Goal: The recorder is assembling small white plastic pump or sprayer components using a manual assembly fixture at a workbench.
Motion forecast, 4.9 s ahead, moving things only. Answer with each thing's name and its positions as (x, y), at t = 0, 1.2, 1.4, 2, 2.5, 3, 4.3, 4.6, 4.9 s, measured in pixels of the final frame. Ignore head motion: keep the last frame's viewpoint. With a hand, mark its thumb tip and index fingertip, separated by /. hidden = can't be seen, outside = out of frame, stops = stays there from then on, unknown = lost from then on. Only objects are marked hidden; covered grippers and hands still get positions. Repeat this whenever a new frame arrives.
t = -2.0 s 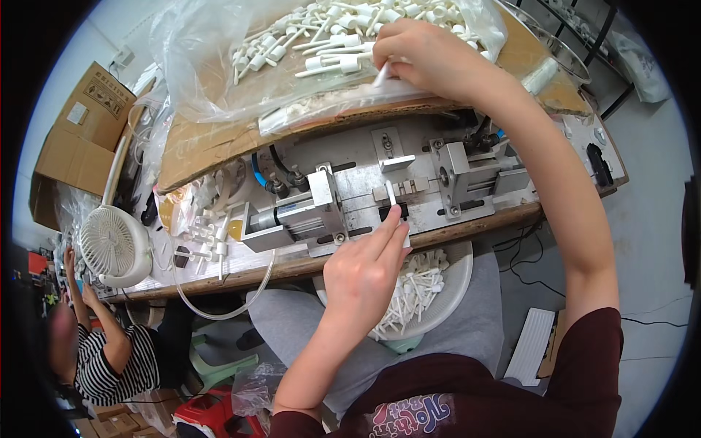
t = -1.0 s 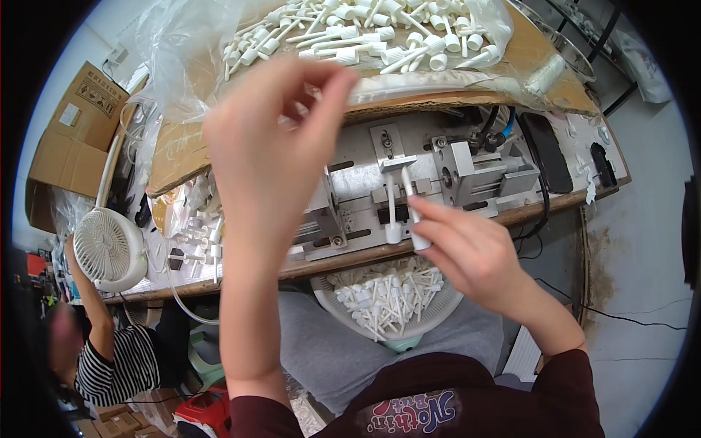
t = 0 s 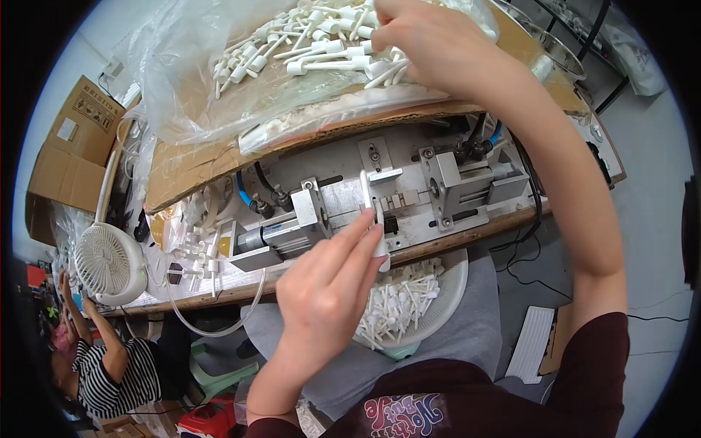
bunch of white plastic nozzles: hidden (450, 197) (465, 213) (431, 229) (439, 235) (465, 219) hidden hidden hidden
white plastic nozzle: hidden hidden hidden hidden (425, 260) (378, 236) hidden hidden hidden
white plastic nozzle: hidden hidden hidden hidden hidden hidden (437, 237) (450, 251) (411, 228)
left hand: (372, 258)/(375, 229) (388, 269)/(386, 242) (396, 261)/(396, 238) (430, 302)/(421, 260) (405, 294)/(408, 253) (394, 275)/(387, 249) (389, 263)/(392, 239) (391, 258)/(392, 234) (407, 283)/(398, 247)
right hand: (388, 52)/(392, 42) (443, 199)/(431, 197) (445, 227)/(445, 202) (429, 269)/(423, 234) (427, 254)/(415, 242) (457, 218)/(450, 198) (431, 247)/(442, 230) (450, 248)/(449, 242) (402, 197)/(396, 205)

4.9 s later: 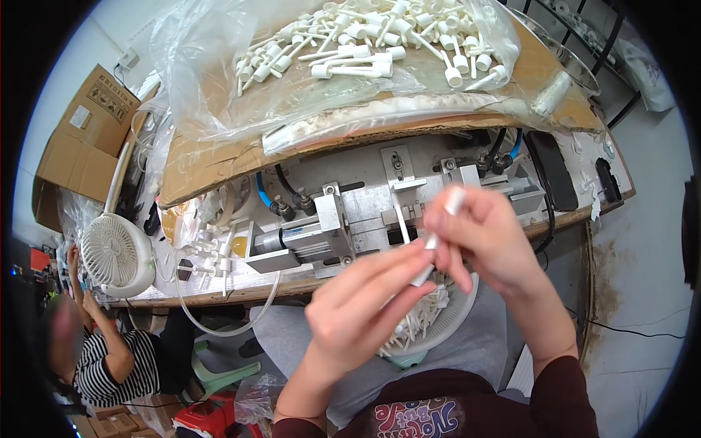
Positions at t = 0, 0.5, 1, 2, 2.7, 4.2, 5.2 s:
white plastic nozzle: (436, 239) (402, 220) (401, 215) (402, 223) (401, 252) hidden hidden
bunch of white plastic nozzles: (353, 67) (333, 68) (405, 46) (486, 233) (494, 221) (483, 276) (484, 268)
white plastic nozzle: hidden hidden hidden hidden hidden (475, 269) (403, 232)
left hand: (425, 292)/(420, 256) (407, 268)/(406, 245) (407, 265)/(409, 242) (405, 265)/(410, 242) (425, 310)/(433, 285) (437, 298)/(449, 274) (436, 303)/(446, 277)
right hand: (426, 207)/(419, 214) (350, 70)/(343, 54) (380, 14)/(388, 22) (487, 197)/(465, 200) (493, 192)/(467, 188) (485, 234)/(462, 273) (496, 222)/(462, 267)

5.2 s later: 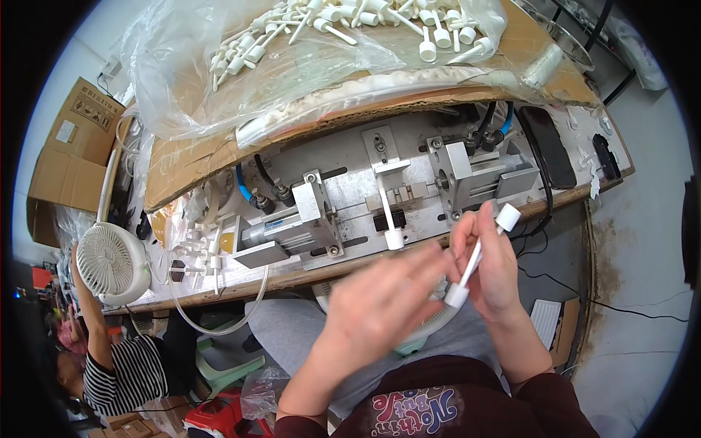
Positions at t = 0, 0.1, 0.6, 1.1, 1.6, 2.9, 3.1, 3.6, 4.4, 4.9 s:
white plastic nozzle: hidden (459, 281) (389, 207) (380, 217) hidden hidden hidden hidden hidden hidden
white plastic nozzle: hidden hidden (513, 233) (391, 241) (309, 287) (389, 205) (387, 202) (389, 223) hidden hidden
bunch of white plastic nozzles: hidden hidden hidden (213, 59) (227, 71) (392, 5) (433, 26) (445, 209) (455, 238) (440, 244)
white plastic nozzle: hidden hidden hidden hidden hidden hidden hidden (435, 254) (389, 207) (393, 219)
left hand: (430, 290)/(438, 262) (437, 311)/(452, 286) (399, 251)/(400, 227) (369, 269)/(363, 233) (329, 305)/(310, 299) (399, 251)/(399, 228) (400, 251)/(399, 226) (427, 282)/(394, 270) (401, 250)/(402, 225) (434, 287)/(437, 255)
right hand: (490, 202)/(456, 252) (477, 201)/(443, 256) (510, 223)/(495, 228) (379, 241)/(385, 197) (257, 62)/(217, 63) (391, 22)/(404, 8) (421, 27)/(425, 50) (448, 204)/(427, 214) (453, 243)/(442, 255) (436, 260)/(424, 262)

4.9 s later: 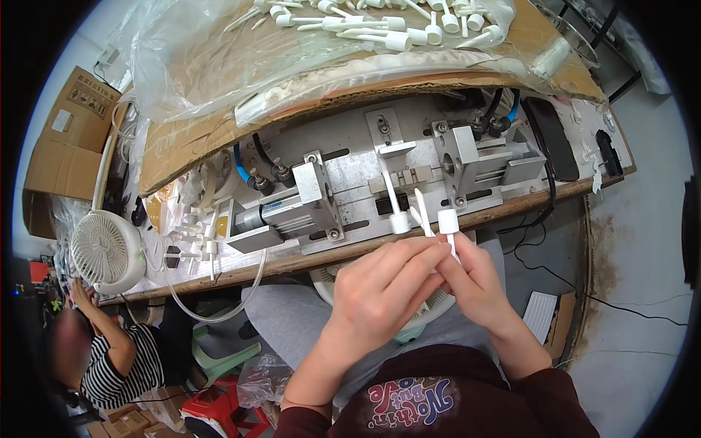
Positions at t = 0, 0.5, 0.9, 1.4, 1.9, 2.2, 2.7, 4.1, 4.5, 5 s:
bunch of white plastic nozzles: (444, 230) (462, 226) (460, 230) hidden hidden hidden hidden hidden hidden hidden
white plastic nozzle: (427, 226) (392, 200) (392, 198) hidden hidden hidden hidden hidden hidden hidden
white plastic nozzle: hidden hidden (450, 243) (388, 193) (389, 190) hidden hidden hidden hidden hidden
white plastic nozzle: hidden hidden hidden (476, 223) (449, 252) (381, 226) (393, 185) hidden hidden hidden
white plastic nozzle: hidden hidden hidden hidden hidden hidden (236, 23) hidden (458, 264) (404, 283)
small white plastic tip: hidden hidden hidden hidden hidden hidden hidden (593, 149) (473, 251) (434, 284)
left hand: (436, 274)/(441, 241) (397, 240)/(402, 215) (419, 258)/(422, 230) (395, 239)/(401, 216) (417, 259)/(420, 213) (388, 270)/(382, 231) (401, 238)/(401, 215) (460, 311)/(474, 290) (442, 253)/(439, 261) (397, 247)/(388, 277)
right hand: (438, 247)/(425, 249) (463, 229)/(441, 241) (456, 234)/(435, 246) (475, 224)/(462, 243) (457, 257)/(453, 241) (414, 153)/(414, 123) (260, 29)/(259, 28) (595, 149)/(597, 147) (479, 260)/(486, 247) (440, 286)/(440, 275)

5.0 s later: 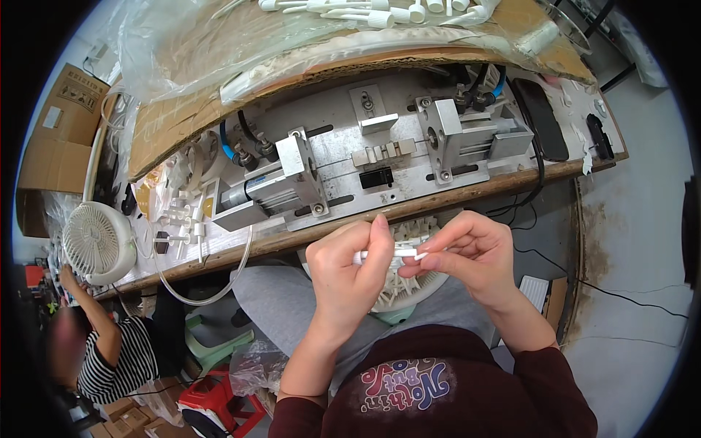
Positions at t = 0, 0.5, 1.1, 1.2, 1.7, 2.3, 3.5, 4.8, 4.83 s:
white plastic nozzle: (389, 255) (390, 262) (376, 198) (377, 184) (374, 157) (374, 188) hidden hidden hidden
bunch of white plastic nozzles: hidden hidden (355, 6) (355, 6) outside (403, 224) (457, 188) hidden hidden
left hand: (382, 219)/(373, 251) (386, 227)/(377, 255) (385, 244)/(382, 209) (387, 227)/(384, 199) (387, 212)/(387, 188) (372, 245)/(384, 211) (396, 238)/(403, 213) (391, 230)/(396, 203) (386, 226)/(391, 199)
right hand: (427, 258)/(426, 248) (421, 265)/(425, 255) (387, 64)/(395, 30) (365, 20)/outside (361, 4)/outside (429, 214)/(424, 199) (454, 177)/(433, 208) (457, 181)/(434, 215) (464, 178)/(440, 214)

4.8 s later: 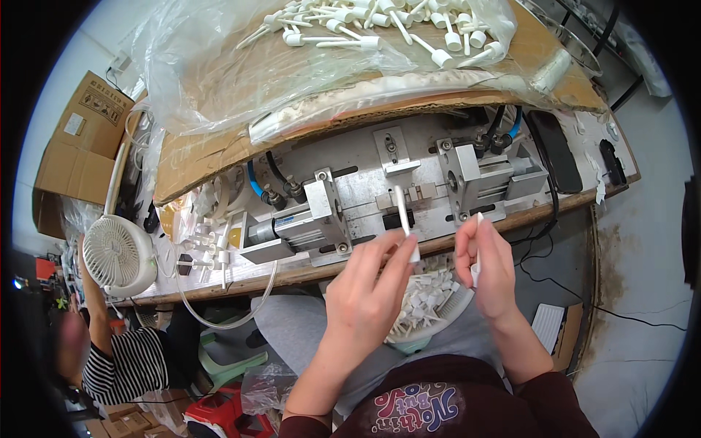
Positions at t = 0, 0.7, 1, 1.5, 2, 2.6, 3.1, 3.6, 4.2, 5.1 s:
white plastic nozzle: (478, 257) (448, 243) (385, 215) (396, 200) (393, 202) (401, 220) hidden hidden hidden hidden
bunch of white plastic nozzles: hidden (323, 37) (323, 37) (310, 52) (403, 100) (500, 237) (497, 237) (474, 239) hidden hidden
white plastic nozzle: hidden hidden hidden hidden hidden (434, 290) (396, 205) (398, 219) hidden hidden
white plastic nozzle: hidden hidden hidden hidden hidden hidden hidden (464, 273) (396, 211) hidden
white plastic nozzle: hidden hidden hidden hidden hidden hidden hidden hidden (511, 214) (400, 218)
left hand: (405, 265)/(411, 241) (425, 285)/(433, 246) (392, 259)/(395, 229) (405, 248)/(407, 228) (402, 250)/(402, 228) (420, 317)/(426, 274) (404, 249)/(405, 227) (447, 308)/(461, 282) (402, 253)/(407, 233) (409, 263)/(406, 238)
right hand: (480, 220)/(457, 254) (446, 212)/(435, 223) (330, 38)/(364, 17) (310, 62)/(330, 54) (396, 124)/(413, 123) (462, 240)/(461, 236) (503, 193)/(486, 195) (470, 193)/(454, 195) (482, 209)/(471, 185) (448, 68)/(436, 41)

